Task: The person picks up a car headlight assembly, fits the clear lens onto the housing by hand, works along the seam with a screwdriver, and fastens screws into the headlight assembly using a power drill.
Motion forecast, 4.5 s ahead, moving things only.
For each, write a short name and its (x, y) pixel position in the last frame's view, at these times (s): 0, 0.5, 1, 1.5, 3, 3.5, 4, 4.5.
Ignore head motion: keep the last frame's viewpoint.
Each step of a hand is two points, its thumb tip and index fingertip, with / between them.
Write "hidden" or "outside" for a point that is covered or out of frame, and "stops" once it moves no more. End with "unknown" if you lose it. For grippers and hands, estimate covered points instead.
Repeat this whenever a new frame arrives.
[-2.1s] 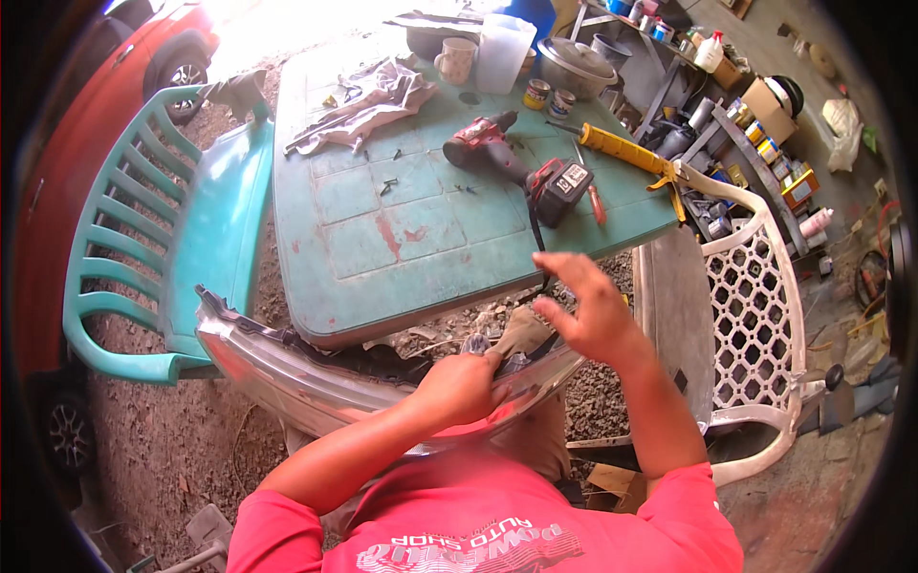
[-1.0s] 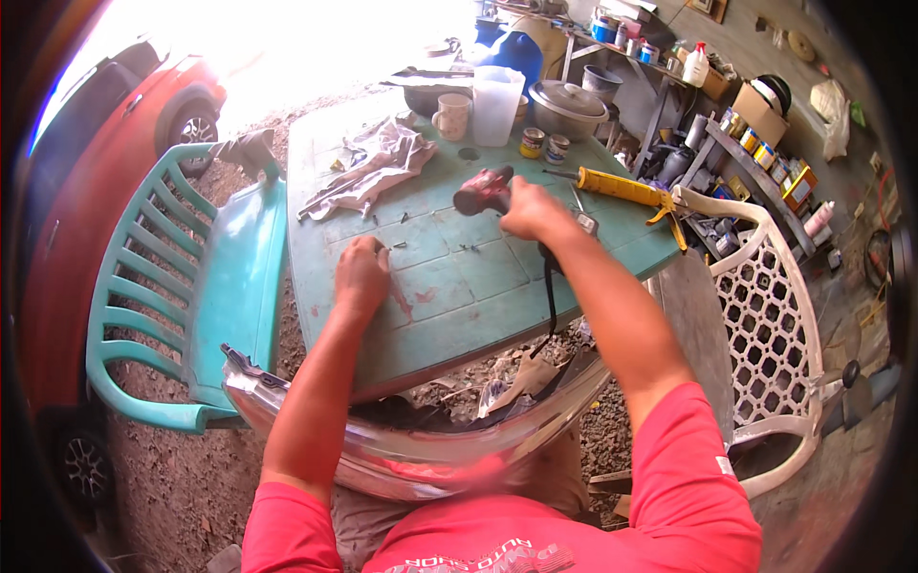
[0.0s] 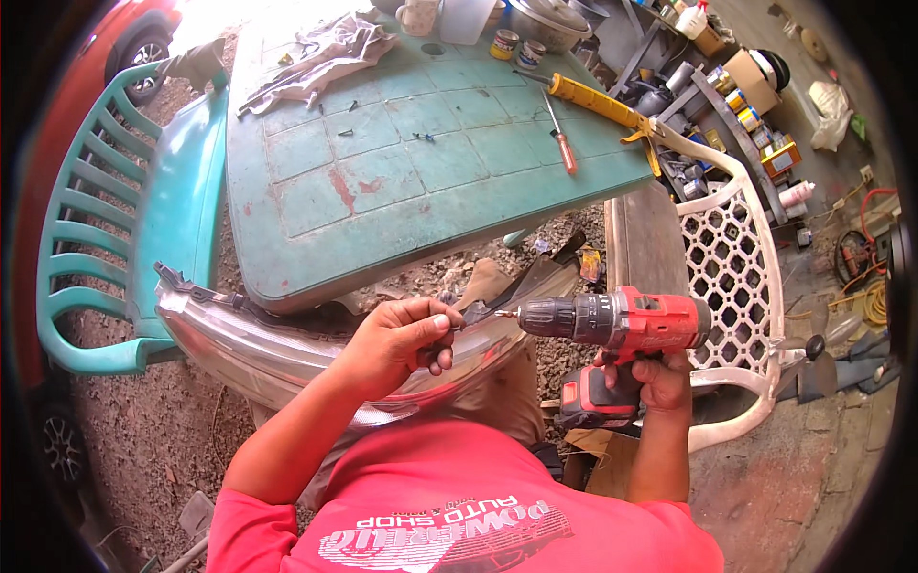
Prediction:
car headlight assembly: (337, 365) (337, 365) (337, 365) (337, 365) (397, 378) (352, 358) stops
red cordless power drill: (631, 332) (606, 339) (610, 334) (617, 342) (608, 315) (581, 281) (563, 269) (548, 269)
small dark screw: (462, 324) (461, 328) (463, 320) (476, 329) (485, 307) hidden hidden hidden
left hand: (442, 319)/(458, 320) (447, 312)/(463, 317) (453, 309)/(465, 314) (473, 319)/(482, 324) (473, 313)/(480, 299) (466, 335)/(477, 309) stops
right hand: (635, 372)/(622, 324) (608, 377)/(595, 333) (610, 373)/(597, 330) (619, 381)/(607, 335) (609, 345)/(604, 300) (590, 319)/(581, 283) (579, 310)/(559, 275) (572, 308)/(552, 272)

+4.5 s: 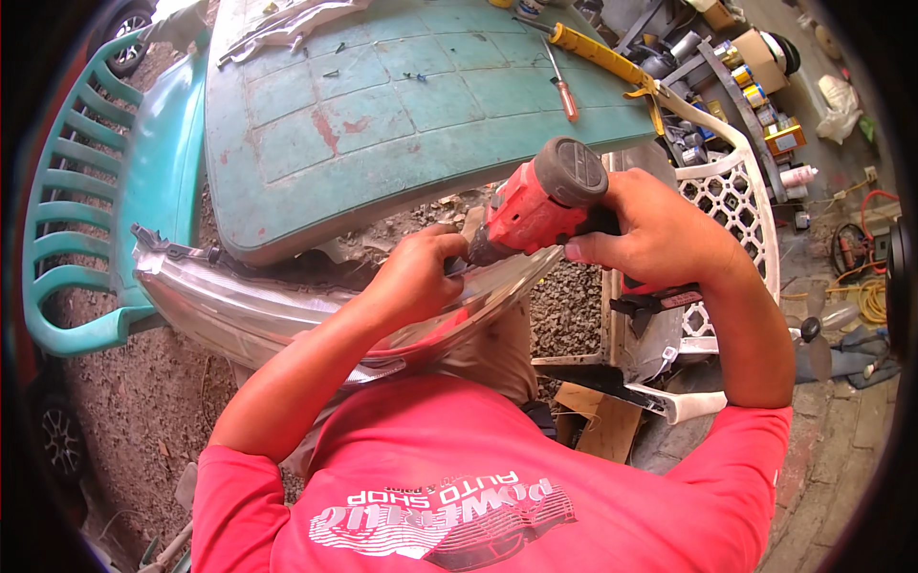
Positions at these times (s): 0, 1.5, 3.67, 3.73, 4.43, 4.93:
red cordless power drill: (548, 211) (544, 214) (528, 225) stops
left hand: (457, 279)/(466, 258) (466, 274)/(474, 256) (470, 285)/(453, 279) stops
right hand: (573, 255)/(551, 216) (574, 256)/(551, 218) (578, 259)/(541, 230) stops

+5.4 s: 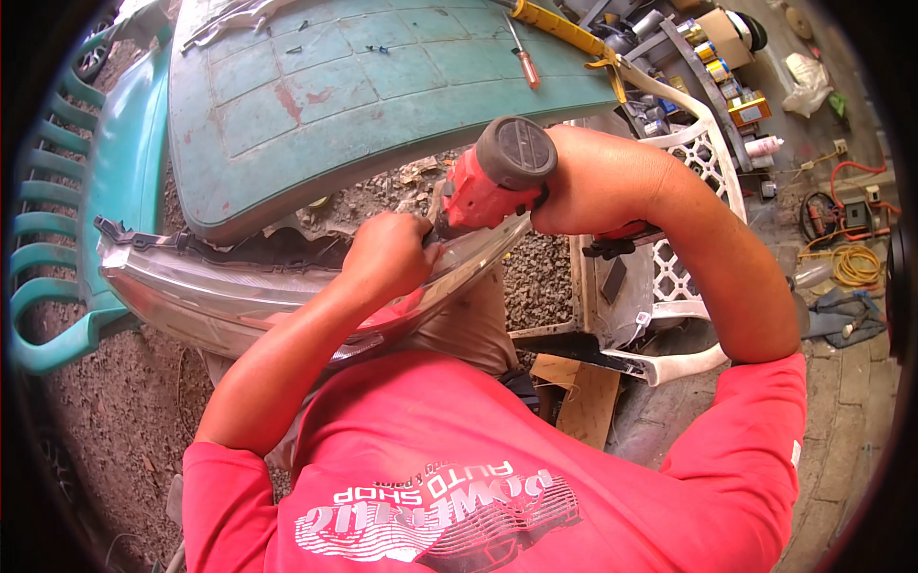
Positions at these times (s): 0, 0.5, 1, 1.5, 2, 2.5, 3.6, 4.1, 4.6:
car headlight assembly: (310, 288) (309, 288) (309, 289) (311, 288) (311, 287) (314, 287) (309, 287) (333, 299) (342, 291)
red cordless power drill: (498, 185) (495, 185) (494, 187) (492, 190) (492, 192) (490, 190) (540, 127) (646, 165) (630, 218)
right hand: (548, 216)/(510, 190) (546, 216)/(508, 190) (544, 217)/(505, 188) (544, 217)/(508, 189) (542, 218)/(508, 191) (540, 218)/(506, 189) (578, 179)/(550, 147) (635, 209)/(632, 169) (611, 250)/(611, 218)

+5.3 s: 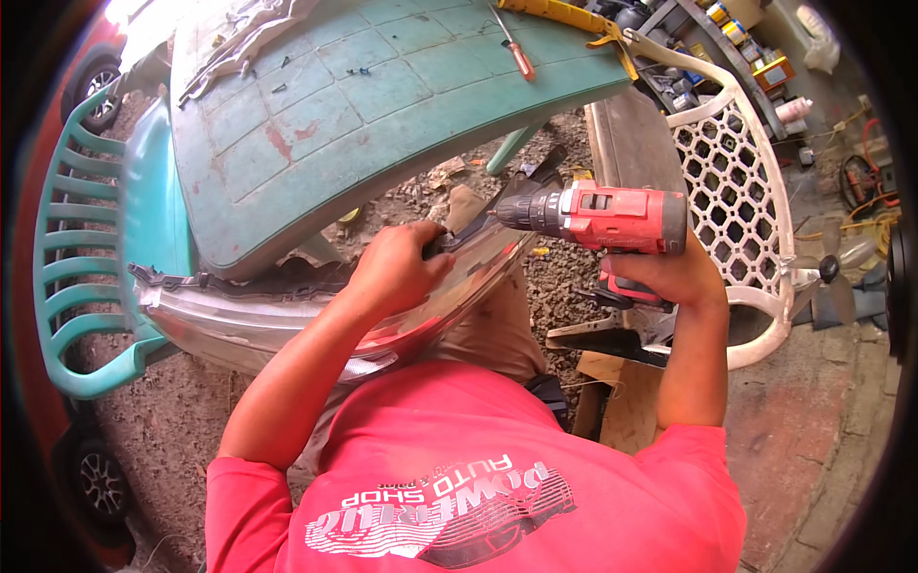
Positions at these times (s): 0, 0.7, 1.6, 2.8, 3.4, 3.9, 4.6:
car headlight assembly: (337, 308) (360, 309) (354, 315) (331, 316) (298, 316) (302, 328) (303, 328)
red cordless power drill: (614, 226) (611, 225) (616, 237) (582, 249) (497, 242) (416, 232) (374, 232)
left hand: (448, 258)/(440, 238) (456, 250)/(441, 244) (353, 320)/(333, 284) (357, 378)/(324, 280) (323, 371)/(271, 272) (344, 374)/(280, 285) (347, 375)/(286, 286)
right hand: (605, 267)/(600, 208) (602, 269)/(599, 211) (603, 282)/(599, 235) (570, 296)/(564, 241) (505, 299)/(479, 244) (436, 290)/(407, 238) (404, 285)/(359, 251)

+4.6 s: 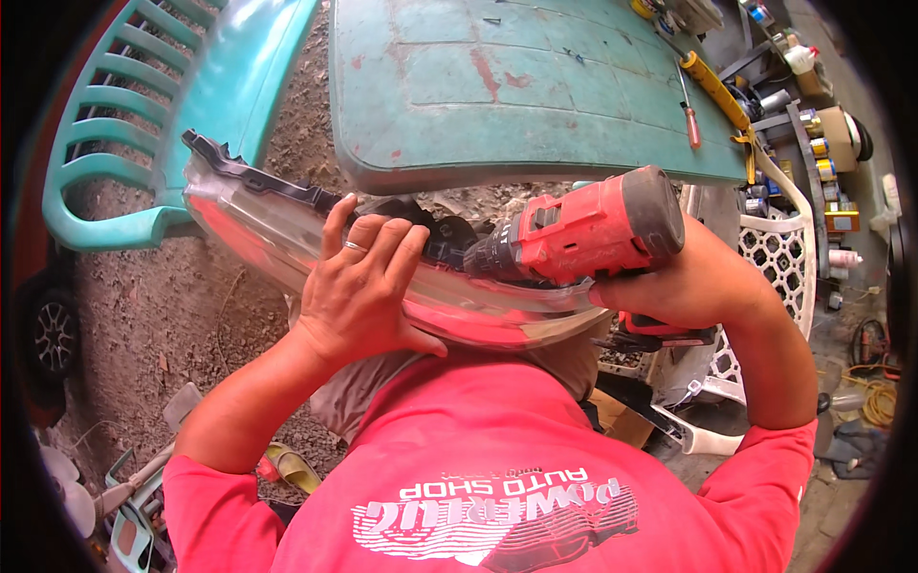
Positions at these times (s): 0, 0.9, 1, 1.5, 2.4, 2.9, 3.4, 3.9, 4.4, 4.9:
car headlight assembly: (423, 286) (420, 288) (419, 288) (421, 286) (439, 287) stops
red cordless power drill: (595, 239) (566, 289) (561, 288) (574, 280) (623, 265) (626, 269) (648, 264) (656, 268) (667, 258) (633, 271)
small dark screw: (492, 21) (492, 21) (492, 21) (492, 21) (492, 21) (486, 87) (475, 190) (502, 247) (514, 223) (472, 249)
left hand: (438, 351)/(418, 231) (433, 345)/(421, 230) (434, 346)/(419, 230) (436, 347)/(416, 229) (438, 180)/(439, 131) (478, 26)/(476, 18) (476, 194)/(486, 185) (481, 246)/(497, 245) (482, 225)/(506, 212) (467, 268)/(466, 242)
right hand: (603, 303)/(568, 248) (586, 357)/(573, 307) (586, 353)/(573, 305) (591, 341)/(574, 300) (617, 303)/(601, 283) (614, 306)/(599, 286) (640, 313)/(615, 279) (640, 322)/(629, 276) (648, 322)/(628, 273) (623, 328)/(609, 271)

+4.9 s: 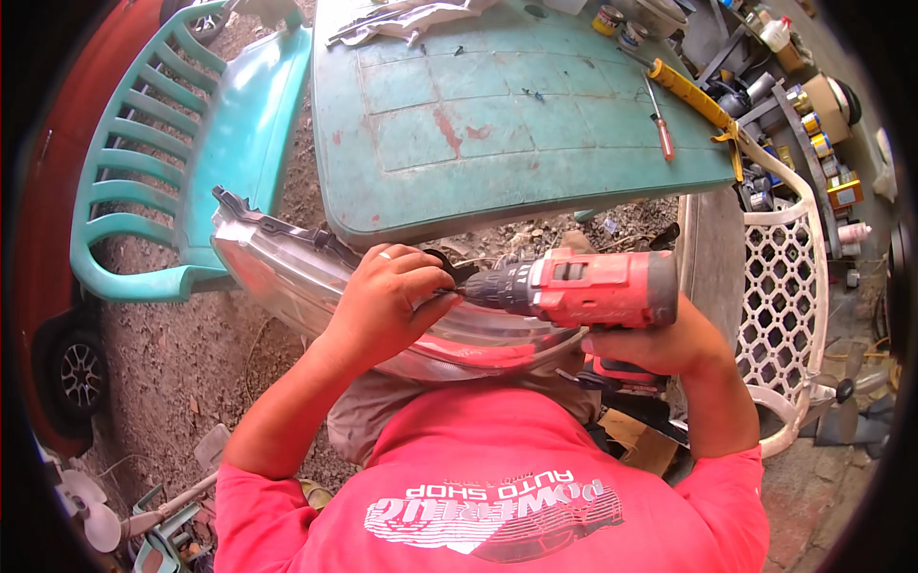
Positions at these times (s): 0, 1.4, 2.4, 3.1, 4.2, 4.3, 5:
car headlight assembly: (430, 327) (419, 318) (414, 316) (426, 321) (433, 335) (436, 333) (447, 313)
red cordless power drill: (595, 294) (564, 272) (564, 281) (596, 302) (689, 260) (698, 249) (595, 196)
left hand: (451, 307)/(447, 285) (445, 346)/(431, 265) (441, 376)/(433, 273) (440, 377)/(452, 273) (426, 400)/(421, 307) (426, 400)/(421, 306) (428, 357)/(438, 276)
right hand: (590, 348)/(573, 297) (567, 332)/(538, 279) (576, 342)/(544, 286) (585, 357)/(576, 320) (662, 313)/(660, 267) (670, 299)/(669, 254) (621, 197)/(617, 157)

